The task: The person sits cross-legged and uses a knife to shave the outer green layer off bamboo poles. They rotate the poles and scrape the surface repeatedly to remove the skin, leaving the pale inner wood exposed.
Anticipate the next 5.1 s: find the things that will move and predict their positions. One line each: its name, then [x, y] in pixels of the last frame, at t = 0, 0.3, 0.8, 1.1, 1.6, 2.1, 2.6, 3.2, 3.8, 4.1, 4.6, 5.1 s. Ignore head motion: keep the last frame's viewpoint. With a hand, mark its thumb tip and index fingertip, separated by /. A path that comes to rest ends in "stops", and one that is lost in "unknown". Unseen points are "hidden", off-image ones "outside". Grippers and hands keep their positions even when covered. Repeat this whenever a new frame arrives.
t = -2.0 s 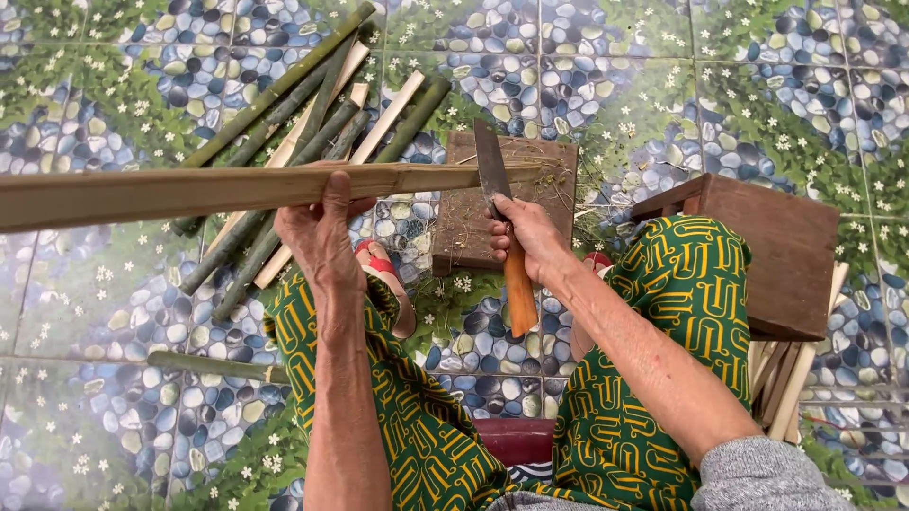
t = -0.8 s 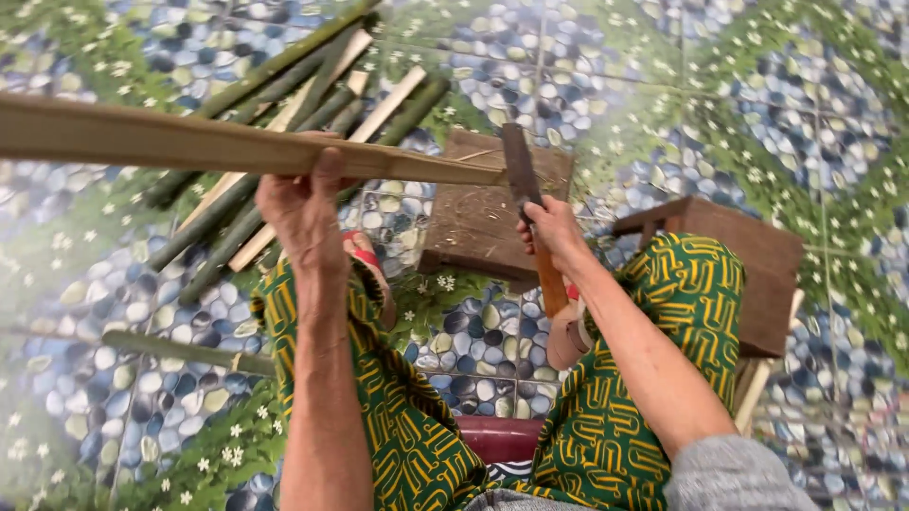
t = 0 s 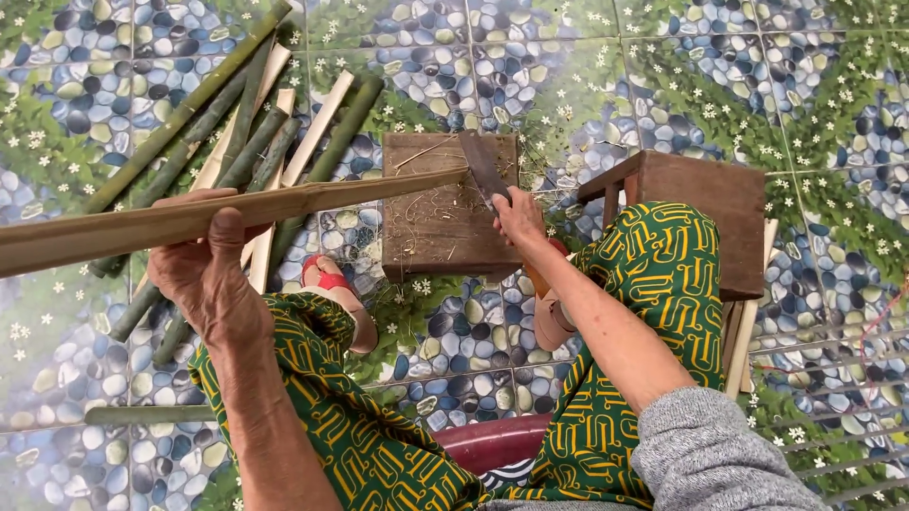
long split bamboo strip: [256, 210] [254, 210] [241, 214] [243, 212] [236, 215] [228, 214] [218, 220] [231, 217] [232, 217] [232, 218] [226, 218] [219, 220]
knife with orange wooden handle: [504, 209] [491, 209] [506, 205] [506, 208] [465, 218] [441, 227] [428, 233] [483, 218] [447, 225] [453, 221] [452, 223] [436, 223]
left hand: [226, 208]/[220, 202] [225, 206]/[218, 200] [227, 209]/[219, 202] [228, 208]/[222, 201] [231, 207]/[221, 202] [232, 205]/[227, 198] [243, 204]/[236, 197] [204, 208]/[196, 199] [202, 209]/[189, 208] [204, 208]/[188, 205] [201, 210]/[188, 206] [195, 204]/[182, 202]
right hand: [497, 196]/[499, 209] [478, 198]/[481, 194] [503, 211]/[497, 192] [504, 191]/[509, 221] [452, 195]/[452, 214] [427, 206]/[431, 227] [411, 214]/[416, 236] [475, 200]/[471, 214] [432, 204]/[436, 225] [439, 200]/[443, 220] [437, 203]/[441, 222] [423, 200]/[427, 223]

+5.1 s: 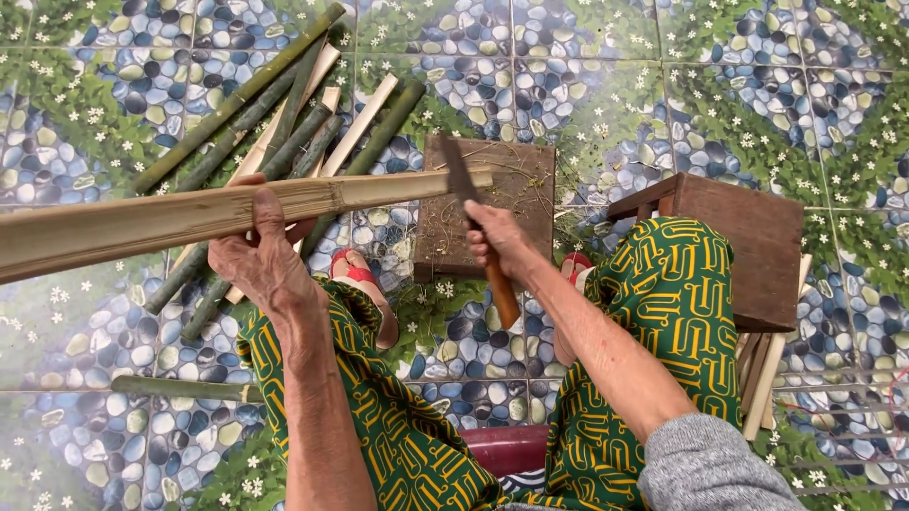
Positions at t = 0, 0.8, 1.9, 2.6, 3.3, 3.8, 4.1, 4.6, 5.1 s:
long split bamboo strip: [287, 202] [285, 204] [290, 202] [306, 192] [319, 192] [321, 192] [319, 191] [321, 193] [329, 197]
knife with orange wooden handle: [476, 226] [435, 232] [453, 229] [514, 228] [506, 222] [503, 218] [515, 213] [529, 238] [515, 260]
left hand: [269, 184]/[256, 181] [275, 185]/[263, 180] [280, 188]/[271, 177] [301, 189]/[275, 172] [311, 187]/[283, 176] [316, 186]/[288, 173] [319, 188]/[289, 175] [315, 186]/[289, 172] [336, 186]/[309, 172]
right hand: [466, 202]/[467, 225] [419, 211]/[424, 237] [437, 208]/[443, 228] [510, 209]/[504, 224] [503, 238]/[501, 231] [493, 224]/[491, 224] [511, 231]/[514, 231] [515, 255]/[522, 235] [501, 269]/[501, 243]

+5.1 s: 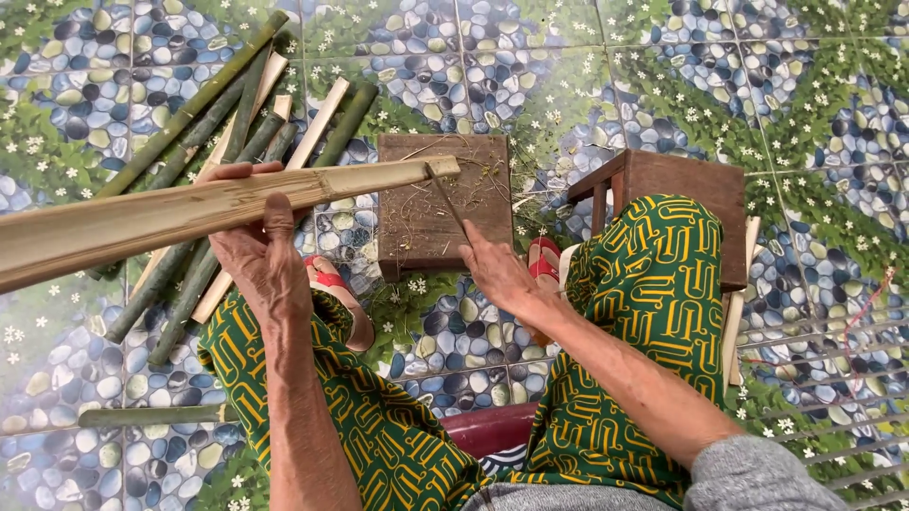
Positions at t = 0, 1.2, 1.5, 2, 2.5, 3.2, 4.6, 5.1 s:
long split bamboo strip: [270, 192] [274, 194] [275, 194] [273, 193] [278, 192] [267, 191] [328, 183] [308, 174]
knife with orange wooden handle: [476, 246] [484, 236] [481, 234] [483, 234] [489, 230] [523, 193] [617, 126] [650, 122]
left hand: [275, 180]/[246, 169] [285, 184]/[255, 171] [280, 186]/[252, 174] [279, 185]/[247, 170] [281, 184]/[250, 170] [242, 192]/[221, 182] [255, 194]/[252, 172] [228, 196]/[225, 176]
right hand: [462, 256]/[461, 231] [466, 240]/[471, 228] [464, 236]/[469, 225] [467, 235]/[469, 236] [473, 229]/[477, 232] [520, 183]/[511, 178] [583, 123]/[579, 119] [605, 117]/[604, 108]

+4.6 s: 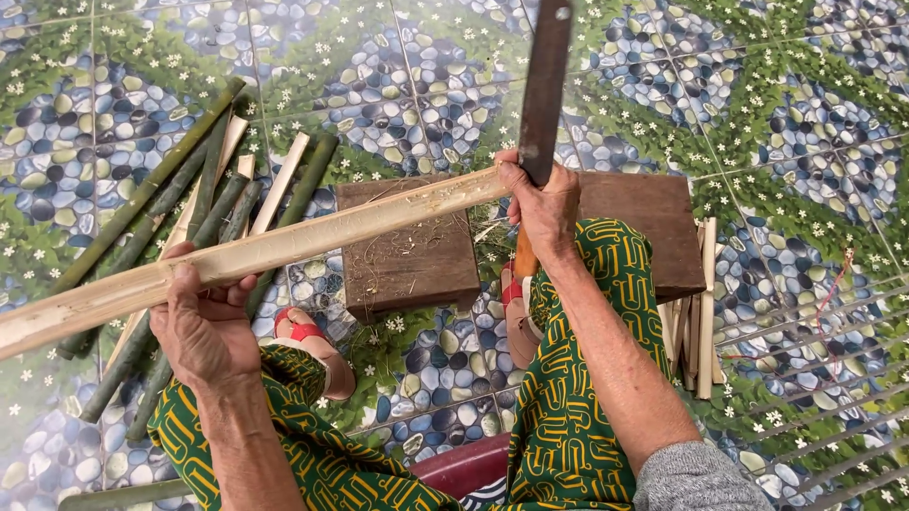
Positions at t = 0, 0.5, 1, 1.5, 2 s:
long split bamboo strip: [263, 251] [246, 243] [244, 253] [246, 249] [221, 261]
knife with orange wooden handle: [535, 163] [558, 159] [494, 177] [538, 159] [465, 190]
left hand: [192, 271]/[189, 249] [163, 278]/[161, 257] [175, 271]/[176, 253] [169, 273]/[169, 255] [182, 271]/[176, 253]
right hand: [504, 164]/[501, 160] [517, 159]/[516, 151] [459, 179]/[464, 172] [508, 157]/[497, 168] [443, 199]/[443, 189]

